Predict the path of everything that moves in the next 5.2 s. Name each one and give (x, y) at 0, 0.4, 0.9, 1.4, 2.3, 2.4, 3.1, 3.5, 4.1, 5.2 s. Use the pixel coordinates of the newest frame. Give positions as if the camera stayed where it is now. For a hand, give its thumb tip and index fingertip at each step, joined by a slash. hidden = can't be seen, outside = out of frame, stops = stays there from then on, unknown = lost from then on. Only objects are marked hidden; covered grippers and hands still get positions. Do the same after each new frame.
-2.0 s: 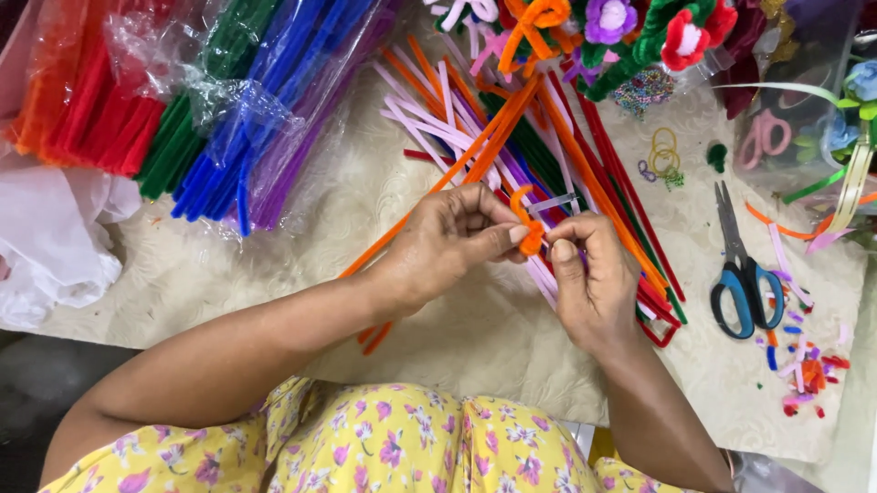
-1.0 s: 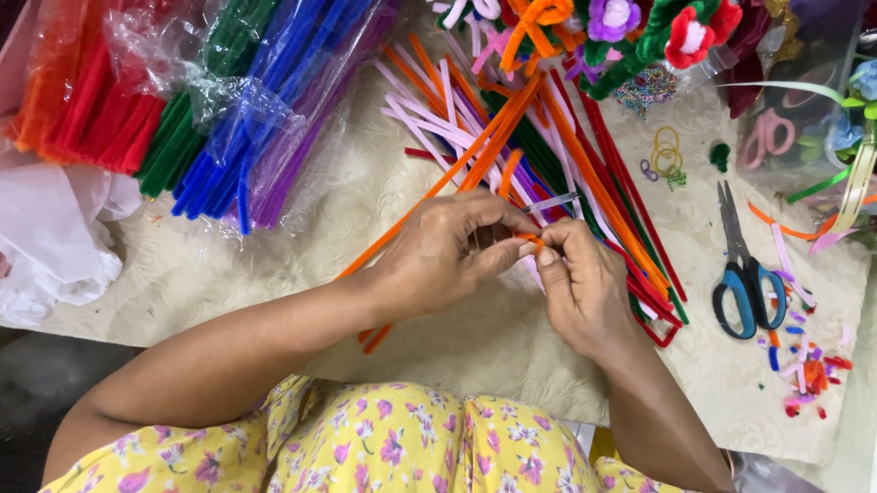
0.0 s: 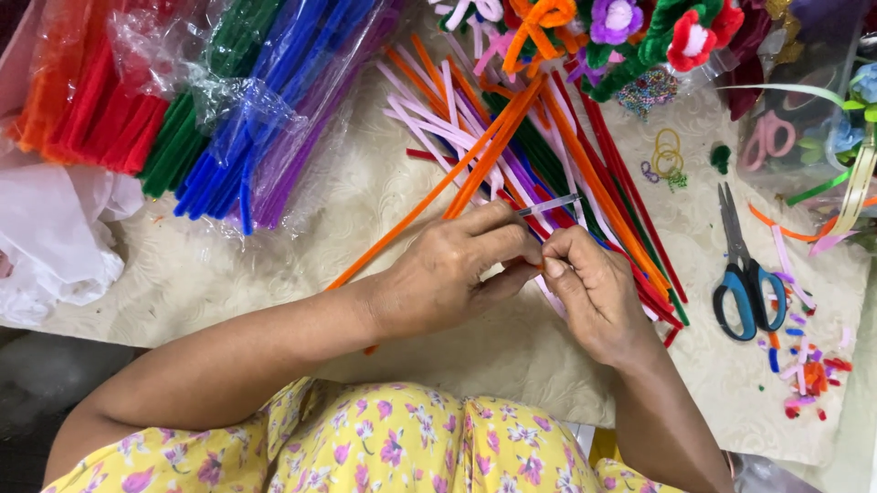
left hand: (535, 263)/(535, 258) (530, 252)/(530, 252) (531, 241)/(544, 231) (534, 246)/(542, 238) (532, 245)/(539, 240) (531, 244)/(539, 241) (529, 244)/(536, 244) (529, 243)/(533, 245) (529, 244)/(535, 247) (525, 259)/(521, 248)

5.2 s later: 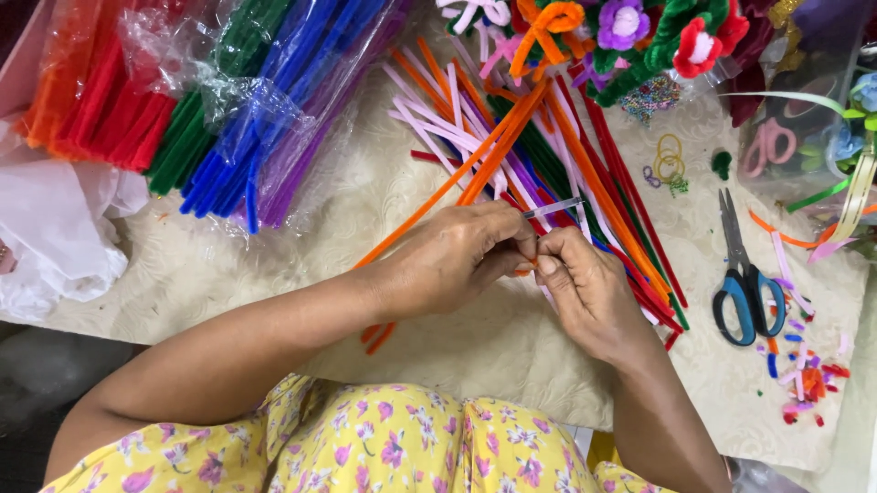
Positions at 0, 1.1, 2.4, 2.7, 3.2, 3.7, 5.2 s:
orange pipe cleaner flower: (526, 267) (535, 273) (536, 272) (533, 265) (541, 245) (542, 261) (523, 271)
left hand: (529, 261)/(525, 250) (534, 272)/(526, 265) (537, 259)/(536, 252) (530, 246)/(533, 248) (538, 243)/(544, 234) (537, 257)/(552, 250) (530, 288)/(547, 270)
right hand: (547, 256)/(538, 269) (548, 266)/(540, 275) (555, 265)/(545, 260) (551, 265)/(543, 260) (560, 254)/(549, 257) (537, 255)/(526, 274) (526, 260)/(521, 274)

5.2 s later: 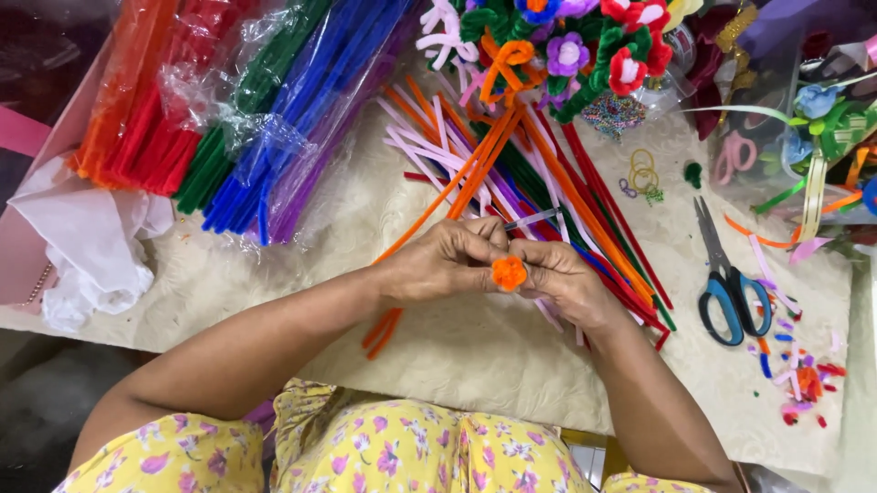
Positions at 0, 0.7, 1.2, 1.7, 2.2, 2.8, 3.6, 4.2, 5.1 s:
orange pipe cleaner flower: (508, 273) (518, 244) (514, 253) (522, 249) (519, 255) (519, 244) (517, 230) (518, 243) (515, 250)
left hand: (513, 285)/(528, 268) (508, 249)/(517, 232) (505, 240)/(513, 243) (515, 257)/(519, 244) (516, 241)/(522, 242) (516, 257)/(523, 231) (511, 230)/(514, 220) (510, 247)/(515, 233) (506, 247)/(510, 242)
right hand: (512, 264)/(509, 278) (532, 262)/(535, 237) (524, 258)/(524, 254) (529, 254)/(528, 248) (534, 255)/(530, 254) (535, 243)/(524, 252) (526, 242)/(518, 244) (527, 253)/(523, 263) (527, 253)/(522, 263)

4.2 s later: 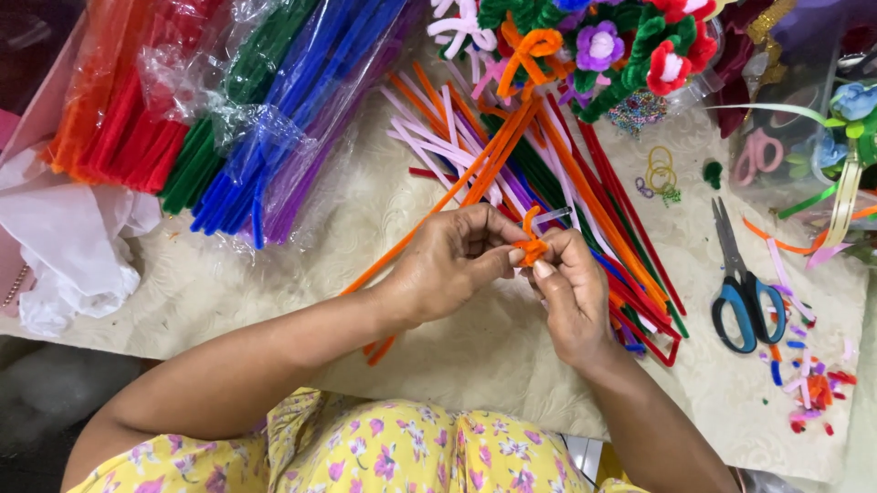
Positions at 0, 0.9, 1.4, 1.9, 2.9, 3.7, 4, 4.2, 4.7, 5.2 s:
orange pipe cleaner flower: (530, 251) (526, 258) (524, 260) (531, 249) (504, 247) (492, 261) stops
thin gray pen: (545, 216) (545, 216) (545, 216) (545, 216) (545, 216) (545, 216) (545, 216) (545, 216) (504, 252) (499, 253)
long orange pipe cleaner: (441, 203) (441, 203) (441, 203) (441, 203) (441, 203) (441, 203) (441, 203) (431, 218) (438, 197) (422, 202)
left hand: (521, 255)/(527, 240) (517, 254)/(521, 249) (519, 251)/(521, 245) (523, 256)/(529, 244) (512, 225)/(520, 226) (507, 278)/(517, 254) (502, 268)/(509, 242) (465, 211)/(466, 193) (442, 205)/(432, 202) (447, 206)/(465, 160)
right hand: (539, 261)/(534, 271) (538, 261)/(532, 270) (535, 262)/(526, 271) (545, 251)/(542, 247) (524, 261)/(522, 253) (517, 275)/(519, 276) (517, 283)/(519, 282) (521, 279)/(526, 276) (534, 249)/(522, 232) (530, 238)/(521, 229)

